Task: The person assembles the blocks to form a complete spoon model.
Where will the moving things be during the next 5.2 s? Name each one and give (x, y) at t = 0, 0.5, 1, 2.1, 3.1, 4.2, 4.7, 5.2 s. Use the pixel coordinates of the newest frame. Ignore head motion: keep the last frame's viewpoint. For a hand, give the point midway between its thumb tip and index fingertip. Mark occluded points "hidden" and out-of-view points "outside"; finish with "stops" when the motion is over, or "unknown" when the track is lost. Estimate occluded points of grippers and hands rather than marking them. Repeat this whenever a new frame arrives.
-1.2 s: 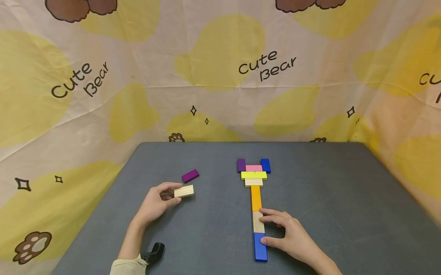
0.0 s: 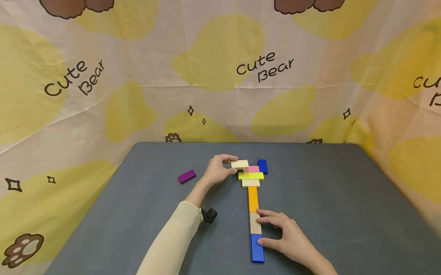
natural wooden block: (240, 164) (247, 161) (250, 162) stops
left hand: (234, 165) (241, 161) (244, 160) (243, 161) (205, 173) (177, 178) (178, 181) (180, 181)

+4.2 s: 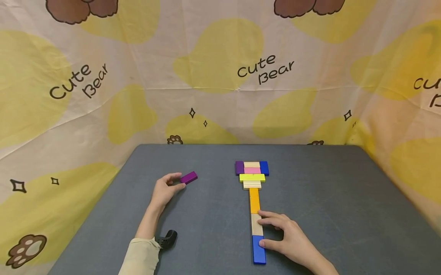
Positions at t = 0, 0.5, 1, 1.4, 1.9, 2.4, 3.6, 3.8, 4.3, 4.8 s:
magenta-purple block: (189, 177) (189, 178) (190, 178) (190, 178) (191, 177) (192, 178) (226, 162) (234, 159) (239, 155) (241, 157)
left hand: (179, 180) (180, 182) (181, 183) (181, 182) (183, 180) (183, 180) (217, 163) (225, 160) (231, 155) (233, 155)

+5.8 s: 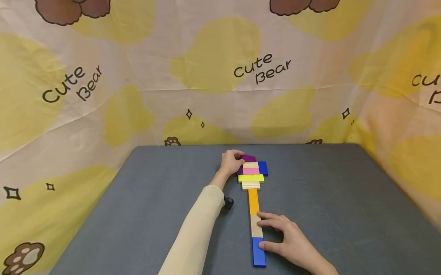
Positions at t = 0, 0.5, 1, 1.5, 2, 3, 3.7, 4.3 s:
left hand: (241, 156) (240, 157) (242, 157) (242, 157) (242, 156) (227, 165) (229, 167) (230, 167)
right hand: (253, 234) (252, 234) (252, 234) (252, 234) (252, 234) (270, 186) (265, 167) (265, 167)

